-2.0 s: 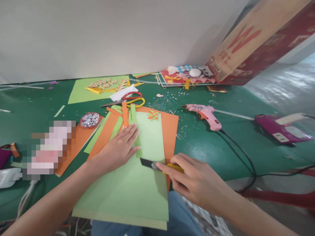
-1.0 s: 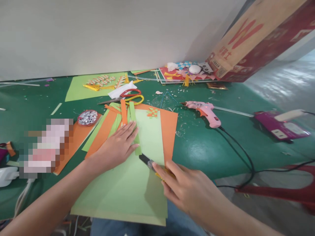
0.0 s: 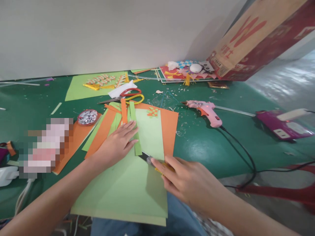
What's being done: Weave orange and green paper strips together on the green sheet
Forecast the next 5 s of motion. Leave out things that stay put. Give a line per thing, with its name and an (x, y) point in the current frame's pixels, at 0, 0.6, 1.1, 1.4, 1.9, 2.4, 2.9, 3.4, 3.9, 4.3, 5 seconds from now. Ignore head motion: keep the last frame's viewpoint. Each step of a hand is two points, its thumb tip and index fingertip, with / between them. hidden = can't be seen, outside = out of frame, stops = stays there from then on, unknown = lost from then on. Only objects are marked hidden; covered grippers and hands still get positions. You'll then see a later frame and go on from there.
yellow utility knife: (158, 168) (158, 166) (156, 161) (155, 159) (154, 148) (153, 146) (154, 152) (154, 146) (153, 136) (152, 138) (152, 131)
green paper strip: (135, 128) (136, 129) (135, 129) (136, 128) (135, 129) (135, 130) (135, 137) (136, 137) (135, 137) (136, 141) (137, 143)
left hand: (138, 140)/(139, 129) (137, 140)/(140, 129) (139, 141)/(139, 129) (141, 147)/(139, 129) (141, 147)/(139, 129) (140, 147)/(139, 130) (142, 147)/(138, 128) (142, 147)/(137, 128) (142, 146)/(138, 128) (140, 135)/(138, 129) (139, 136)/(137, 117)
right hand: (164, 172)/(153, 160) (163, 170)/(153, 158) (161, 165)/(150, 152) (159, 162)/(149, 150) (157, 150)/(147, 139) (156, 148)/(147, 137) (158, 154)/(147, 143) (156, 147)/(146, 136) (153, 137)/(146, 127) (154, 141)/(145, 130) (151, 132)/(144, 123)

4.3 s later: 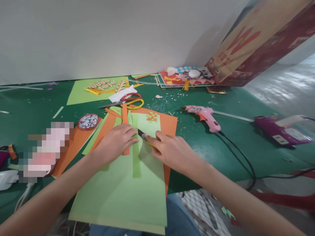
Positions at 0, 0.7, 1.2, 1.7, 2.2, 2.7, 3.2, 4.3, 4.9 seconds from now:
yellow utility knife: (152, 143) (152, 137) (151, 130) (151, 128) (156, 124) (164, 127) stops
green paper strip: (136, 146) (136, 147) (137, 147) (136, 148) (136, 147) (135, 148) (133, 110) (128, 122) (128, 123)
green paper strip: (136, 146) (136, 148) (137, 148) (137, 148) (136, 155) stops
left hand: (140, 140)/(137, 134) (139, 140)/(137, 122) (139, 141)/(137, 123) (138, 141)/(137, 122) (138, 141)/(136, 123) (138, 142)/(137, 125) (131, 122)/(138, 131) (135, 126)/(136, 133) (132, 127)/(132, 138)
right hand: (153, 146)/(145, 135) (151, 137)/(144, 128) (149, 130)/(144, 123) (148, 128)/(143, 120) (152, 126)/(149, 118) (136, 170)/(132, 164) (136, 98)/(147, 112) (125, 120)/(132, 125) (123, 121)/(138, 126)

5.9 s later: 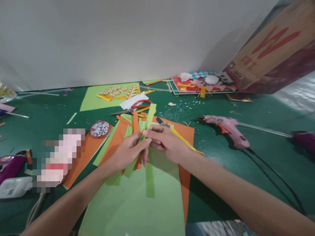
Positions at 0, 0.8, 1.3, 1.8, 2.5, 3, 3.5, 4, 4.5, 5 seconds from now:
green paper strip: (145, 134) (144, 137) (143, 138) (144, 139) (145, 139) (146, 138) (144, 139) (140, 150) (136, 157) (135, 164)
left hand: (153, 140)/(150, 147) (151, 141)/(144, 160) stops
right hand: (142, 131)/(154, 137) (142, 132)/(153, 138) (140, 132)/(153, 138) (141, 131)/(153, 138) (142, 131)/(155, 139) (143, 130)/(157, 137) (145, 128)/(161, 137) (144, 129)/(156, 138) (146, 128)/(156, 137) (145, 131)/(150, 139)

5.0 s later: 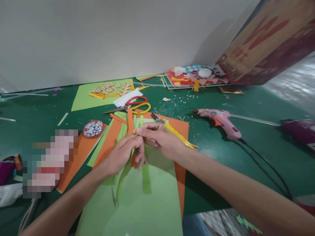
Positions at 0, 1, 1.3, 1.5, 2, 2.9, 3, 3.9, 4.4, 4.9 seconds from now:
green paper strip: (128, 164) (132, 143) (130, 146) (131, 147) (138, 133) (137, 128) (137, 127) (136, 130) (126, 161) (127, 161)
left hand: (143, 137)/(138, 157) (98, 127)/(93, 116) (91, 134)/(82, 119) (105, 131)/(100, 115) (141, 133)/(140, 119) (142, 127)/(144, 119) (142, 123)/(145, 118) (141, 129)/(142, 139) (142, 124)/(142, 138) (140, 124)/(141, 136)
right hand: (136, 129)/(143, 137) (140, 122)/(151, 129) (139, 123)/(152, 130) (139, 124)/(148, 130) (138, 124)/(148, 131) (136, 129)/(144, 135) (136, 128)/(142, 134) (137, 125)/(146, 129) (136, 128)/(145, 132) (138, 124)/(147, 131)

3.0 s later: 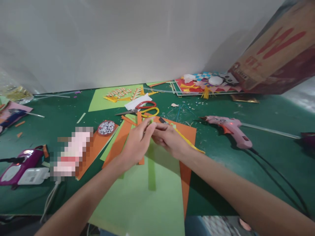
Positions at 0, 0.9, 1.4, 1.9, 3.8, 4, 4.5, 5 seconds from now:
green paper strip: (147, 127) (146, 130) (137, 155) (137, 155) (150, 138) (144, 158) (141, 157) (141, 155)
left hand: (152, 124)/(155, 120) (150, 129)/(151, 138) (152, 125)/(151, 137) (150, 124)/(150, 136) (171, 167)/(169, 159) (148, 121)/(144, 129) (150, 127)/(148, 136) (151, 126)/(152, 136)
right hand: (147, 127)/(151, 133) (148, 125)/(155, 130) (147, 128)/(154, 132) (149, 124)/(156, 131) (146, 128)/(158, 133) (148, 126)/(156, 131) stops

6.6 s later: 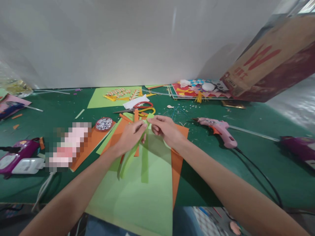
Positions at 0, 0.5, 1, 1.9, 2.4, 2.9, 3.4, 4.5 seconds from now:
green paper strip: (133, 149) (132, 152) (131, 149) (136, 156) (136, 156) (137, 158) stops
left hand: (148, 125)/(144, 134) (148, 125)/(145, 134) (147, 121)/(149, 131) (153, 128)/(155, 134) (152, 128)/(153, 136) stops
right hand: (146, 118)/(157, 126) (146, 116)/(156, 125) (147, 120)/(153, 127) (145, 122)/(154, 128) (146, 120)/(154, 126) (145, 122)/(156, 128) (146, 122)/(155, 128) (147, 122)/(149, 124)

